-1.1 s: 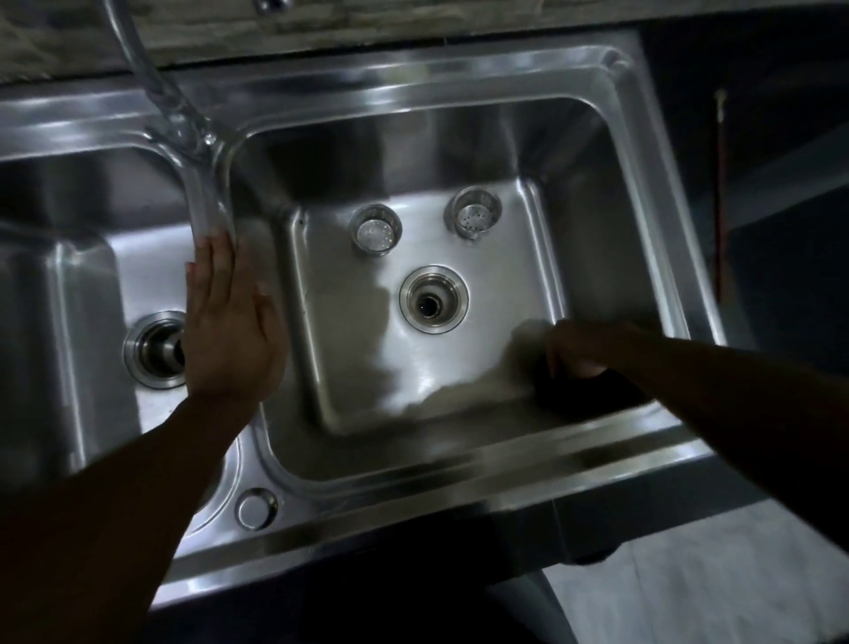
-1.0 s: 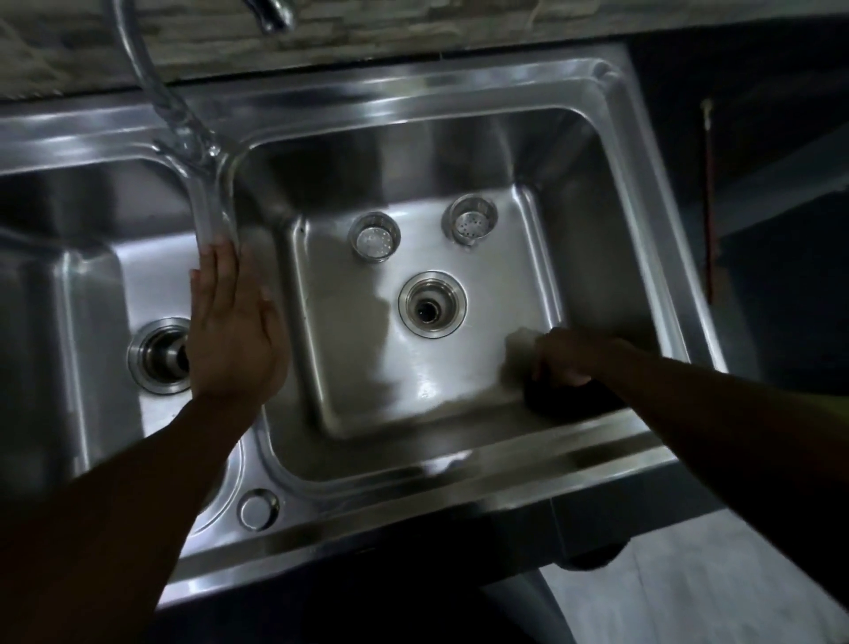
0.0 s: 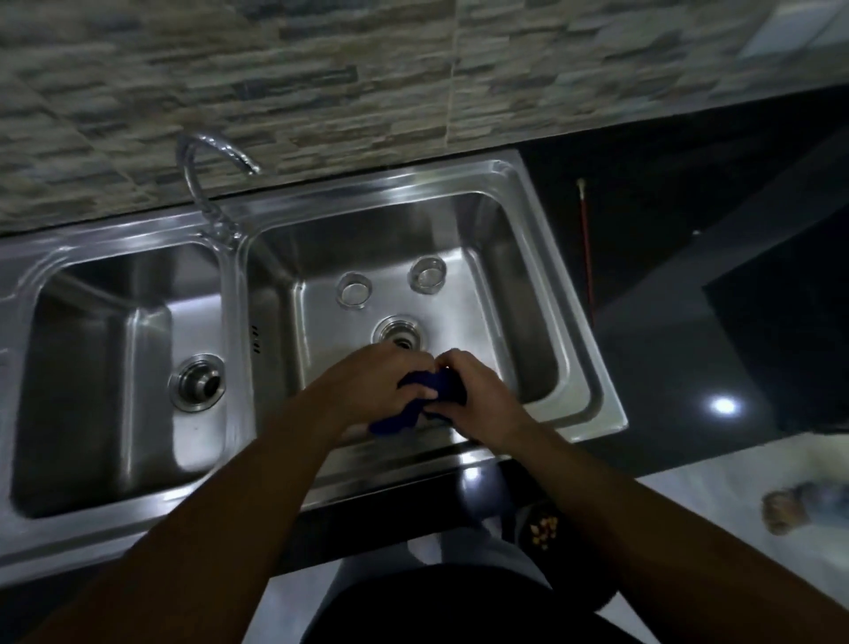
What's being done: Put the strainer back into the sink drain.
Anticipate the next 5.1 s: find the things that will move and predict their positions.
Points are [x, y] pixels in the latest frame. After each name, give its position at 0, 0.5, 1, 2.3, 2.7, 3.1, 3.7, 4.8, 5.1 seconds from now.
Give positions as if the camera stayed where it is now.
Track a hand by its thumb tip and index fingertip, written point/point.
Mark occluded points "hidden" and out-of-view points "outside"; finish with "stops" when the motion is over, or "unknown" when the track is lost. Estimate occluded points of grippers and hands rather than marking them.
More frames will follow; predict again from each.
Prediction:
blue cloth: [422, 397] [599, 361] [679, 369] [638, 314] stops
metal sink strainer basket: [427, 275] [427, 275] [427, 275] [427, 275] [427, 275] [422, 276] [394, 335] [393, 343] [393, 343]
left hand: [430, 391]/[429, 389] [567, 357]/[563, 349] [640, 382]/[632, 356] [301, 361]/[299, 332] [269, 330]/[259, 303] [266, 327]/[258, 302] stops
right hand: [427, 411]/[434, 372] [642, 362]/[623, 340] [681, 399]/[688, 350] [433, 334]/[421, 322] [416, 301]/[412, 277] [416, 288]/[426, 260] [388, 363]/[387, 320] [343, 318]/[353, 268] [348, 321]/[347, 273]

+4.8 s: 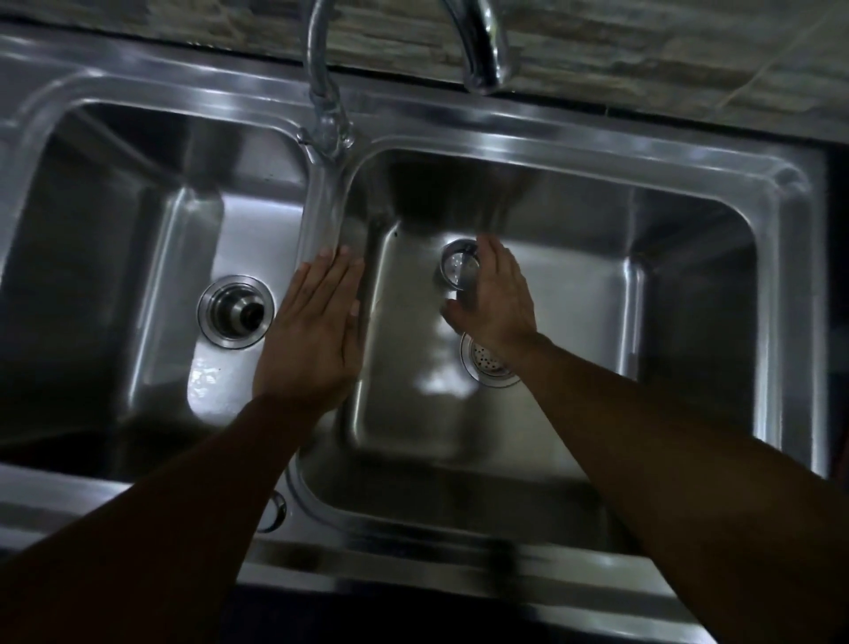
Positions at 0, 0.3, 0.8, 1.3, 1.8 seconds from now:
metal sink strainer basket: [460, 263] [457, 272] [424, 283] [198, 273] [232, 308]
left hand: [352, 304]/[353, 260] [350, 305]/[353, 260] [272, 290]/[281, 238] outside outside
right hand: [445, 305]/[482, 241] [448, 310]/[470, 243] [389, 329]/[426, 256] [166, 319]/[181, 238] [212, 341]/[221, 280]

